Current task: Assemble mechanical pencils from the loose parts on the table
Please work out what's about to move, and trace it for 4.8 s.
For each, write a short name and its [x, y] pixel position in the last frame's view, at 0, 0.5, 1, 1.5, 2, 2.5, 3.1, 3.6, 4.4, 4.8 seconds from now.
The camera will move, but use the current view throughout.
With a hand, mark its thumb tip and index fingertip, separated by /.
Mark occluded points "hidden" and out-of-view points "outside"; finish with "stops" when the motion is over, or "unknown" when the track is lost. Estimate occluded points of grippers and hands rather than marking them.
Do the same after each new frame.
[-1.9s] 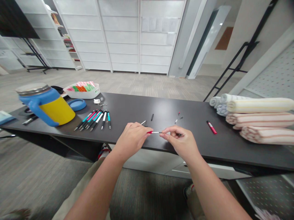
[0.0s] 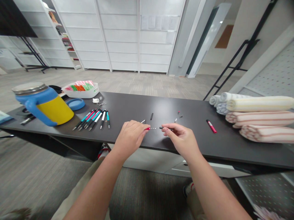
black pencil front tube: [164, 128] [163, 129] [161, 130] [159, 134] [156, 133] stops
left hand: [146, 132]/[149, 128] [146, 131]/[149, 128] [147, 133]/[150, 129] [150, 135]/[154, 133] [150, 136]/[153, 134] [149, 134]/[152, 133] [149, 134]/[152, 133] [149, 133]/[152, 126] [149, 134]/[152, 132] [149, 136]/[154, 130]
right hand: [163, 129]/[162, 128] [160, 131]/[160, 130] [160, 133]/[159, 131] [157, 135]/[157, 134] [157, 134]/[155, 137] [156, 135]/[155, 135] [156, 135]/[156, 137] [156, 135]/[154, 136] [155, 136]/[154, 138] [155, 136]/[154, 140]

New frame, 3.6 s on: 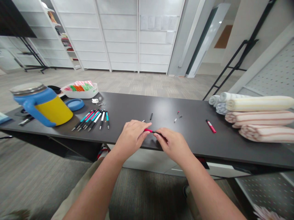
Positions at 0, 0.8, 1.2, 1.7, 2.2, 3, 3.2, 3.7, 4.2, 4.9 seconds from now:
red mechanical pencil barrel: [148, 130] [149, 133] [151, 133] [135, 123] [136, 128] [138, 129] [150, 134] [145, 127] [149, 130] [151, 134]
black pencil front tube: [156, 133] [157, 134] [156, 134] [141, 120] [139, 129] [141, 129] [153, 136] [149, 127] [153, 130] [156, 134]
black rubber grip sleeve: hidden hidden hidden [144, 128] [144, 128] [144, 128] [153, 130] [159, 127] [160, 131] [162, 134]
left hand: [148, 133]/[152, 126] [148, 134]/[152, 132] [148, 136]/[153, 130] [136, 125]/[139, 121] [144, 133]/[143, 123] [146, 133]/[145, 125] [151, 135]/[154, 128] [144, 128]/[145, 127] [148, 132]/[148, 131] [151, 138]/[151, 136]
right hand: [156, 135]/[154, 136] [154, 136]/[153, 138] [154, 137]/[154, 140] [154, 136]/[154, 129] [154, 135]/[154, 132] [155, 134]/[153, 133] [155, 134]/[154, 133] [160, 131]/[157, 128] [159, 133]/[155, 132] [165, 133]/[163, 133]

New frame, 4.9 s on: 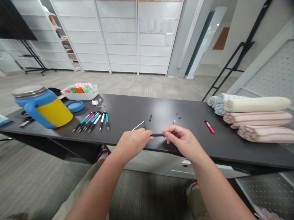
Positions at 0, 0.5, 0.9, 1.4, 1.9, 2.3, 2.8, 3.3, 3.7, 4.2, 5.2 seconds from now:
red mechanical pencil barrel: [151, 135] [148, 141] [149, 138] stops
black rubber grip sleeve: [161, 135] [160, 142] [160, 140] [159, 138] [159, 137] [159, 135] [163, 134] [161, 133] [160, 133] [160, 133] [157, 136]
left hand: [150, 139]/[150, 137] [156, 146]/[146, 141] [154, 141]/[147, 140] [154, 141]/[148, 138] [152, 140]/[148, 140] stops
right hand: [164, 134]/[162, 134] [158, 141]/[158, 142] [162, 139]/[164, 136] [158, 140]/[158, 136] [160, 138]/[159, 138] [163, 136]/[165, 139] [164, 133]/[163, 130] [164, 133]/[165, 133] [164, 133]/[163, 133] [164, 133]/[163, 133] [159, 137]/[158, 136]

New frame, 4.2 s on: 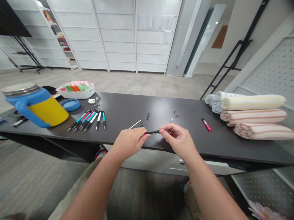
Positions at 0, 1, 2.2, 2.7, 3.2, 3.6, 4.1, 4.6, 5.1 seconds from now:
red mechanical pencil barrel: [145, 133] [145, 135] [146, 135] [145, 136] [145, 137] [145, 138] [147, 138] [136, 129] [126, 126]
black rubber grip sleeve: [156, 131] [153, 134] [152, 134] [151, 136] [151, 137] [150, 138] [150, 138] [141, 126] [131, 123]
left hand: [148, 136]/[143, 138] [148, 137]/[145, 137] [151, 142]/[146, 135] [152, 142]/[146, 134] [152, 143]/[147, 133] [151, 143]/[146, 133] [146, 140]/[144, 139] [139, 130]/[136, 132] [129, 126]/[125, 129]
right hand: [160, 131]/[160, 131] [155, 136]/[155, 135] [158, 137]/[159, 130] [157, 139]/[156, 130] [155, 141]/[153, 133] [155, 141]/[152, 133] [152, 140]/[150, 139] [159, 132]/[160, 133] [178, 122]/[179, 115]

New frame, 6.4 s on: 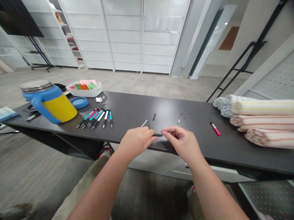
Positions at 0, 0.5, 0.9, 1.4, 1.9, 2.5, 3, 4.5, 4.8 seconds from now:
red mechanical pencil barrel: [153, 135] [150, 134] [151, 135] [152, 134] [153, 133] [135, 126] [129, 120] [141, 122] [142, 123]
black rubber grip sleeve: [158, 135] [156, 134] [156, 134] [156, 134] [158, 134] [131, 115] [119, 111] [130, 114] [131, 115]
metal pencil tip cone: [163, 134] [162, 134] [162, 134] [162, 135] [163, 135] [129, 109] [113, 106] [127, 110] [128, 111]
small red end cap: [181, 114] [181, 114] [181, 114] [181, 114] [181, 114] [181, 114] [179, 113] [153, 130] [152, 131]
left hand: [154, 138]/[152, 135] [153, 137]/[150, 135] [153, 137]/[151, 135] [155, 138]/[152, 133] [152, 137]/[155, 130] [135, 119]/[132, 116] [123, 113]/[122, 111] [138, 117]/[126, 109] [139, 117]/[127, 109]
right hand: [163, 133]/[163, 132] [162, 136]/[161, 135] [162, 134]/[162, 138] [162, 135]/[163, 143] [163, 136]/[167, 145] [185, 118]/[184, 120] [182, 113]/[181, 114] [154, 133]/[155, 132] [153, 133]/[154, 133]

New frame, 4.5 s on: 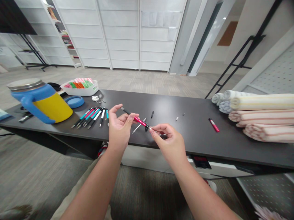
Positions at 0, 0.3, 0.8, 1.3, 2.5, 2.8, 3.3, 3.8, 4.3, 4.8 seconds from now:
right hand: [152, 131]/[153, 130] [151, 131]/[152, 131] [151, 132]/[150, 132] [151, 132]/[150, 133] [150, 133]/[148, 137] [150, 133]/[148, 136] [149, 133]/[149, 137] [151, 132]/[150, 135] [150, 132]/[151, 137] [148, 134]/[148, 139]

